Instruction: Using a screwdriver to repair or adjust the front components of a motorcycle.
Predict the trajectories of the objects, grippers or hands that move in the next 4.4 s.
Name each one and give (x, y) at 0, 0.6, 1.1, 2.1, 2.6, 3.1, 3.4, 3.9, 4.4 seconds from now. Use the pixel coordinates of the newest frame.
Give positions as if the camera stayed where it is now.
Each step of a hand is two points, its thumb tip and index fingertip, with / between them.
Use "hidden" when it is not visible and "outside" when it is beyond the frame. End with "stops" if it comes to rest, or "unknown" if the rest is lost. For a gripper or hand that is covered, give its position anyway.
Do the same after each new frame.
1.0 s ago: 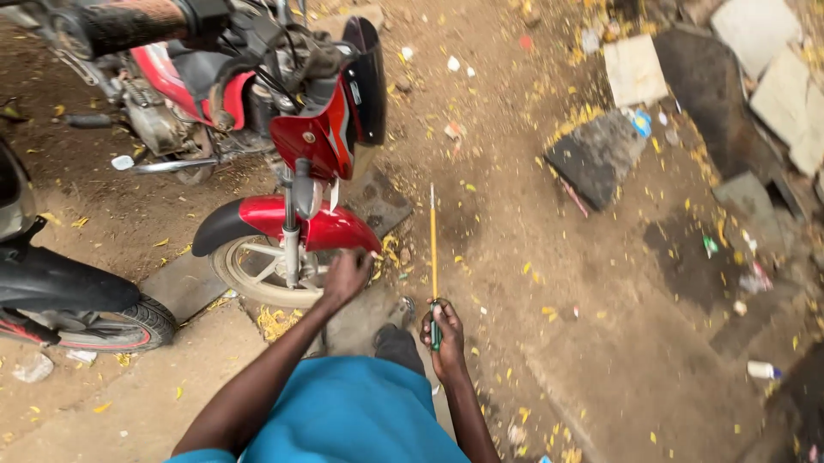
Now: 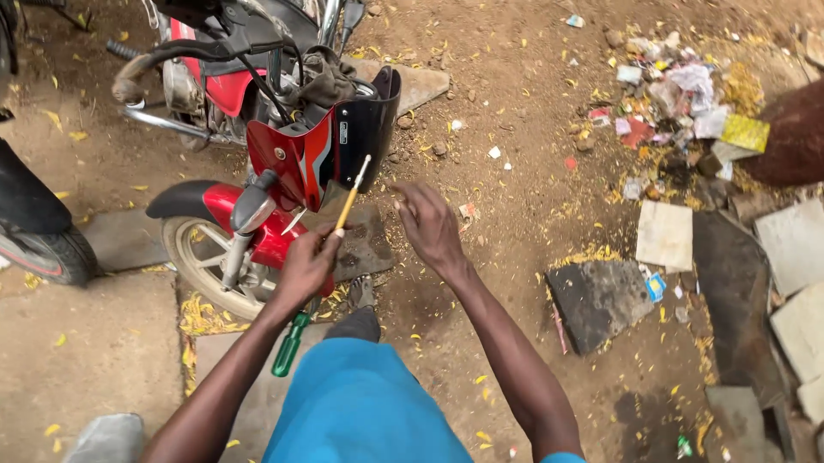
long yellow screwdriver with green handle: (324, 260) (321, 202) (348, 158) (362, 162) (365, 158) (390, 221) (388, 223) (375, 224) (367, 220)
left hand: (336, 239)/(345, 230) (328, 184)/(319, 179) (349, 147)/(326, 143) (357, 148)/(342, 148) (359, 147)/(346, 150) (390, 188)/(367, 199) (384, 183)/(363, 193) (374, 182)/(359, 191) (361, 185)/(358, 174)
right hand: (399, 205)/(391, 187) (362, 120)/(350, 102) (371, 134)/(341, 128) (374, 133)/(348, 128) (372, 136)/(351, 130) stops

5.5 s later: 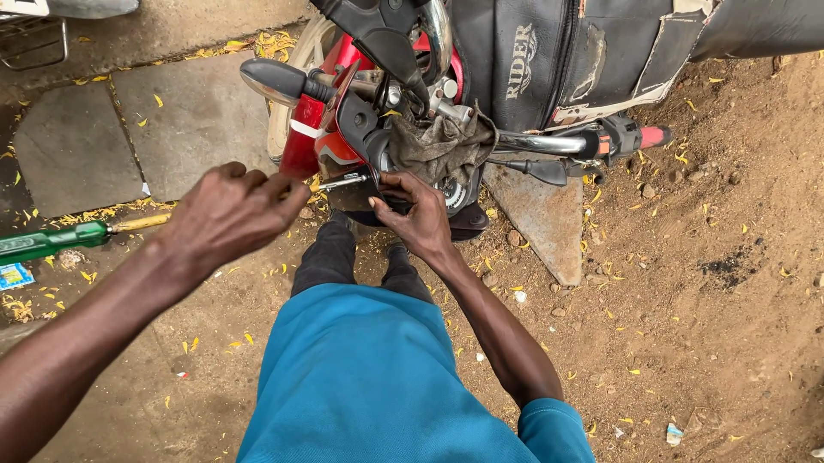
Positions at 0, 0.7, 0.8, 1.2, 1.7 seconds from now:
long yellow screwdriver with green handle: (174, 216) (170, 223) (171, 225) (176, 235) (178, 240)
left hand: (275, 194)/(281, 183) (286, 196)/(276, 193) (285, 198)/(273, 198) (290, 194)/(283, 198) (298, 196)/(298, 184)
right hand: (373, 205)/(380, 180) (378, 198)/(379, 179) (381, 194)/(378, 180) stops

